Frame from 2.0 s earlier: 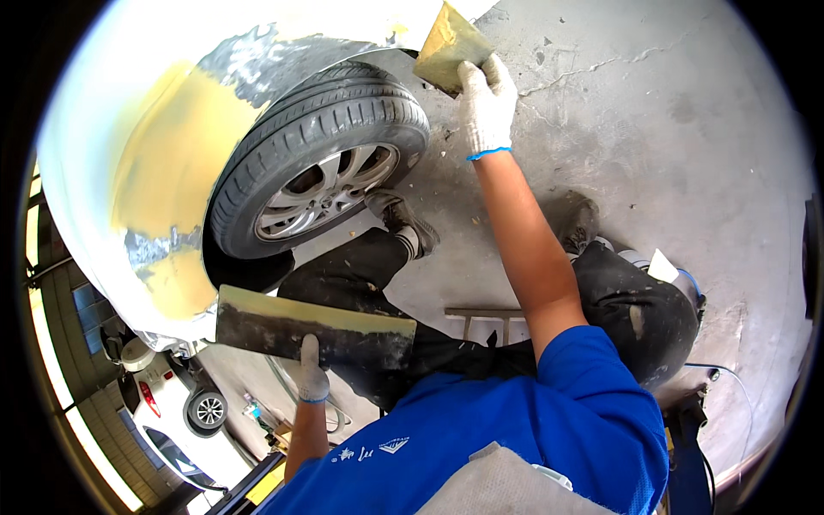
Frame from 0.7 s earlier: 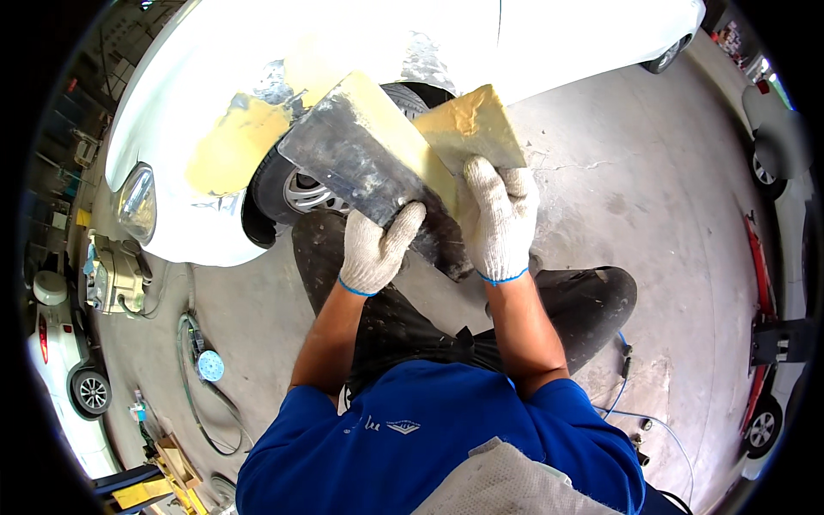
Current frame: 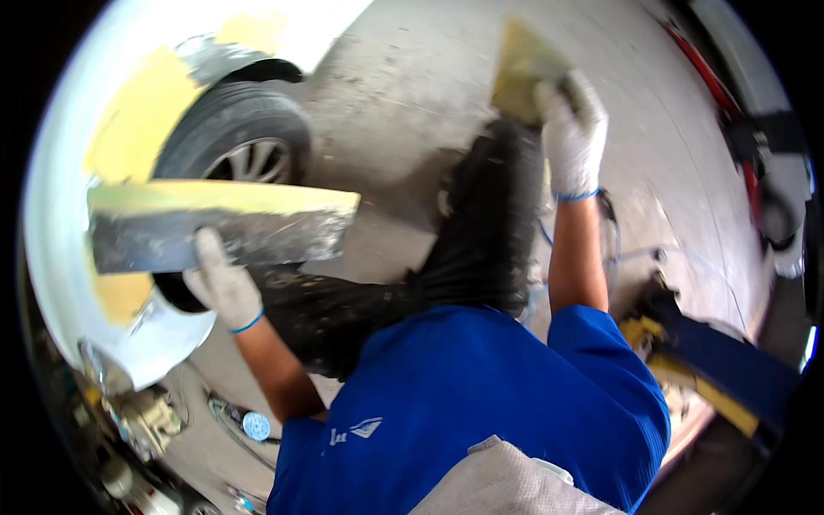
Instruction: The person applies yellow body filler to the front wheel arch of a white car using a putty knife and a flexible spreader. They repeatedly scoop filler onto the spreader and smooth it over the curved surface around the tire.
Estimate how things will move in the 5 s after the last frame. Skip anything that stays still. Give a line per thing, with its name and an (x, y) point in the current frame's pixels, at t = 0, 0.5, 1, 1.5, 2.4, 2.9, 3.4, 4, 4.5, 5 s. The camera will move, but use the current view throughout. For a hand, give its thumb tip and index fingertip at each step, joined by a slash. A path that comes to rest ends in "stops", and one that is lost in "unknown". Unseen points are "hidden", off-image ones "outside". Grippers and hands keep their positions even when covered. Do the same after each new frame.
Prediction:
long flexible metal spreader: (221, 225) (295, 192) (285, 115) (269, 28) (275, 20) (273, 27) (255, 80) (273, 23) (259, 68) (267, 32)
small yellow-stained putty knife: (528, 72) (550, 185) (547, 175) (544, 164) stops
left hand: (219, 229)/(222, 212) (304, 211)/(296, 195) (270, 124)/(278, 108) (230, 23)/(260, 11) (241, 10)/(267, 2) (227, 23)/(266, 7) (229, 88)/(251, 67) (238, 15)/(273, 2) (238, 79)/(257, 59) (231, 33)/(259, 17)
right hand: (546, 88)/(545, 79) (555, 198)/(555, 200) (343, 129)/(318, 77) (307, 49)/(301, 25) (305, 37)/(291, 13) (302, 44)/(290, 16) (285, 87)/(269, 67) (298, 43)/(289, 16) (286, 84)/(273, 56) (295, 44)/(280, 25)

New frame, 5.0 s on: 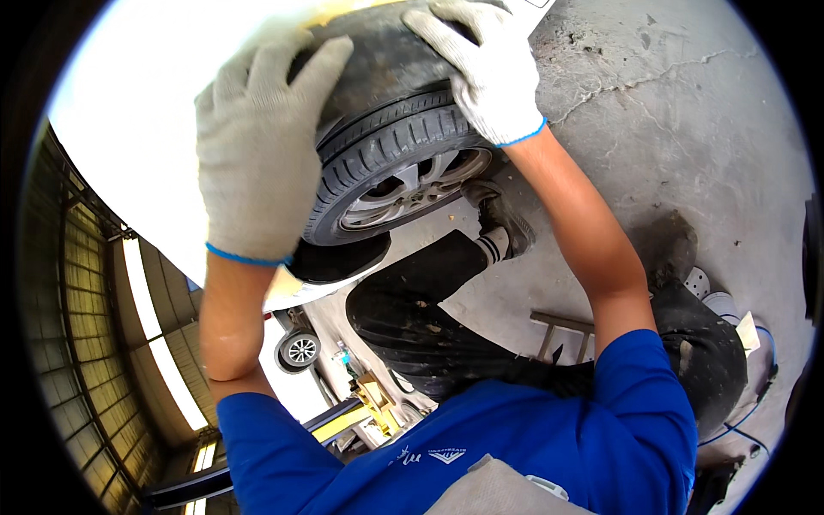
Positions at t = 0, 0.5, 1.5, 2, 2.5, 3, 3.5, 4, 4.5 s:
long flexible metal spreader: (380, 54) (368, 36) (380, 35) (382, 80) (405, 121) (381, 23) (393, 103) (375, 46) (392, 59)
left hand: (297, 98)/(339, 45) (291, 83)/(331, 17) (298, 79)/(342, 13) (312, 119)/(355, 74) (355, 178)/(391, 136) (303, 61)/outside (352, 148)/(375, 112) (297, 92)/(349, 35) (305, 101)/(358, 54)
right hand: (458, 47)/(411, 23) (448, 39)/(400, 9) (471, 35)/(425, 8) (464, 59)/(416, 38) (474, 119)/(435, 97) (461, 32)/outside (461, 100)/(420, 84) (459, 49)/(421, 23) (470, 67)/(432, 43)

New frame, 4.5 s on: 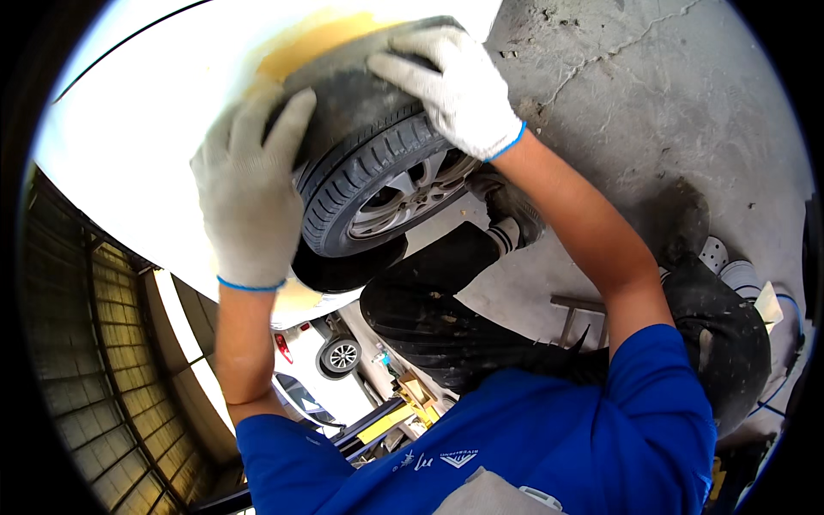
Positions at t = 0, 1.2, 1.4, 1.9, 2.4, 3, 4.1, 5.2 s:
long flexible metal spreader: (341, 90) (377, 116) (351, 87) (332, 76) (370, 123) (342, 60) (393, 134) (353, 108)
left hand: (272, 148)/(305, 97) (329, 180)/(359, 133) (291, 140)/(317, 89) (264, 140)/(298, 74) (332, 190)/(347, 142) (273, 116)/(308, 61) (364, 201)/(389, 164) (286, 185)/(318, 121)
right hand: (423, 75)/(378, 63) (454, 99)/(411, 87) (434, 66)/(389, 49) (414, 65)/(368, 46) (431, 102)/(394, 95) (421, 53)/(388, 33) (456, 119)/(425, 108) (420, 78)/(383, 76)

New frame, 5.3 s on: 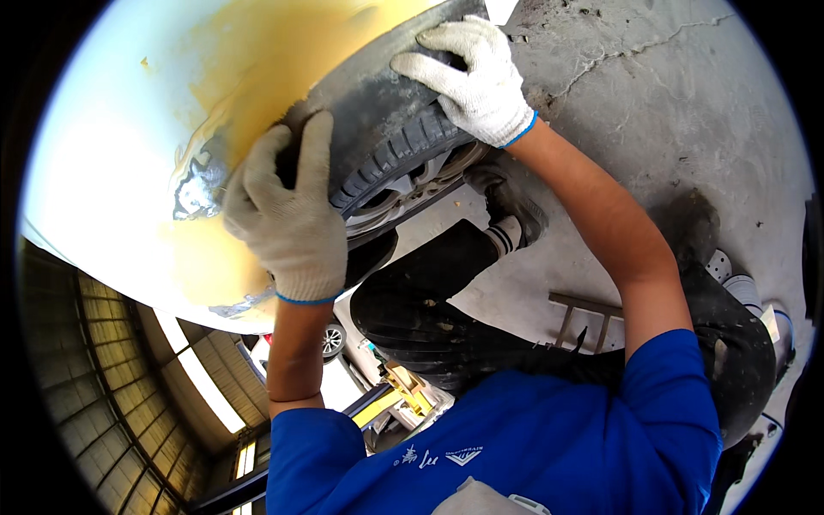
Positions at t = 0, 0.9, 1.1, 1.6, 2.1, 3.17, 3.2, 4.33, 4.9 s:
long flexible metal spreader: (360, 100) (308, 22) (310, 36) (374, 111) (422, 138) (388, 327) (384, 319) (370, 323) (375, 329)
small yellow-stained putty knife: (769, 322) (769, 322) (769, 322) (769, 322) (769, 322) (769, 322) (769, 322) (777, 368) (738, 224)
left hand: (294, 191)/(328, 125) (179, 106)/(240, 3) (224, 126)/(253, 34) (319, 195)/(341, 135) (378, 223)/(412, 173) (379, 334)/(385, 314) (366, 329)/(377, 308) (381, 324)/(364, 311) (385, 333)/(367, 319)
right hand: (441, 73)/(398, 67) (424, 18)/outside (422, 25)/(365, 6) (443, 78)/(402, 77) (513, 111)/(467, 94) (741, 465)/(750, 460) (750, 451)/(760, 443) (764, 338)/(773, 337) (589, 22)/outside

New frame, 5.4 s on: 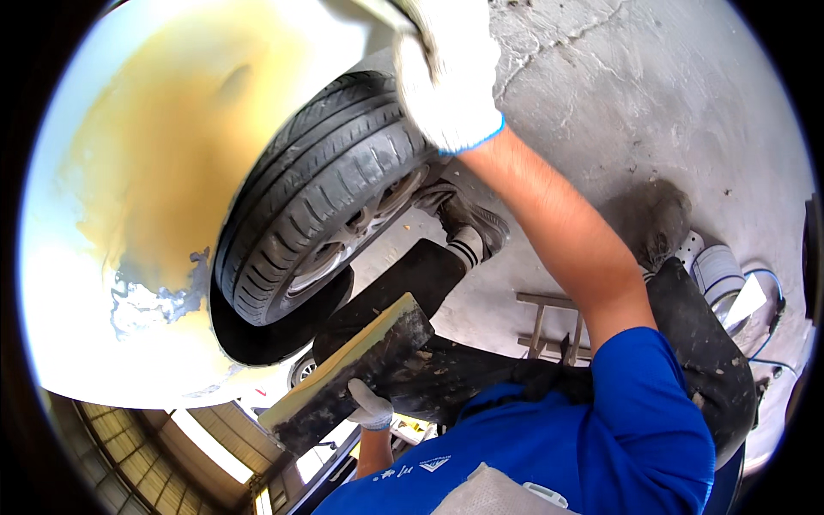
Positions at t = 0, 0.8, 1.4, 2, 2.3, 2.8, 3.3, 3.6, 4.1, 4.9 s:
long flexible metal spreader: (348, 373) (350, 376) (352, 376) (356, 372) (362, 365) (360, 361) (366, 368) (366, 370) (348, 367) (331, 383)
small yellow-stained putty knife: (384, 15) (383, 60) outside (317, 84) (319, 134) outside (281, 128) (338, 205) (464, 246) (490, 308)
left hand: (360, 380)/(343, 364) (362, 381)/(340, 362) (367, 375)/(358, 358) (368, 368)/(367, 356) (375, 360)/(377, 350) (374, 354)/(369, 346) (378, 363)/(372, 351) (379, 363)/(373, 350) (359, 363)/(350, 352) (334, 394)/(324, 370)
right hand: (400, 32)/outside (430, 70)/(388, 36) (332, 8)/outside (129, 127)/(70, 146) (351, 209)/(274, 199) (234, 90)/(145, 113) (272, 163)/(205, 195) (359, 231)/(297, 242) (437, 291)/(433, 257) (464, 418)/(458, 401)

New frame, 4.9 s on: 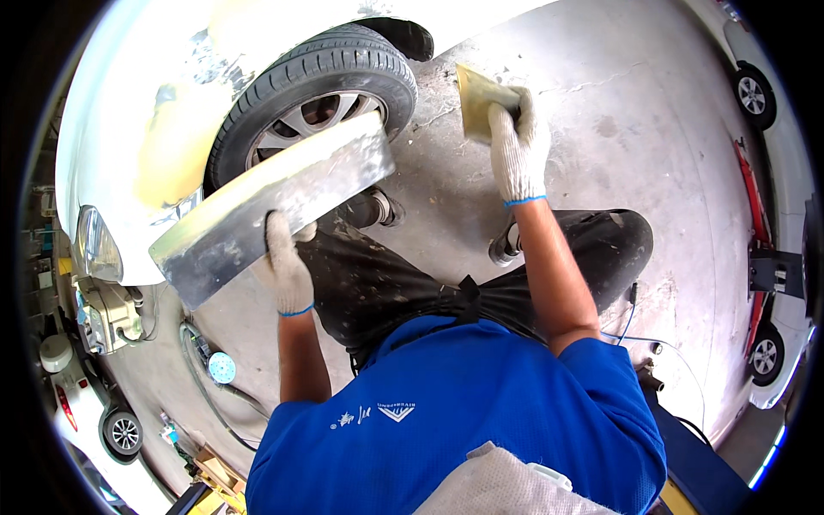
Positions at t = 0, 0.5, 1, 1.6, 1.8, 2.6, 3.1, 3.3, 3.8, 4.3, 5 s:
long flexible metal spreader: (273, 209) (271, 241) (273, 254) (270, 251) (274, 242) stops
small yellow-stained putty knife: (483, 103) hidden hidden (400, 47) (424, 46) (388, 11) (378, 14) (396, 20) (383, 15) (385, 16) (358, 30)
left hand: (275, 215)/(271, 195) (282, 242)/(269, 232) (287, 254)/(272, 240) (286, 251)/(266, 239) (292, 244)/(275, 228) (286, 238)/(260, 224) (284, 244)/(265, 228) (283, 246)/(268, 230) (284, 248)/(271, 233) (285, 243)/(267, 230) (286, 245)/(262, 232)
right hand: (496, 106)/(497, 90) outside (427, 13)/outside (409, 74)/(394, 47) (431, 63)/(431, 39) (378, 31)/(397, 5) (374, 46)/(386, 15) (391, 43)/(406, 11) (383, 41)/(398, 8) (383, 46)/(393, 14) (367, 61)/(365, 24)

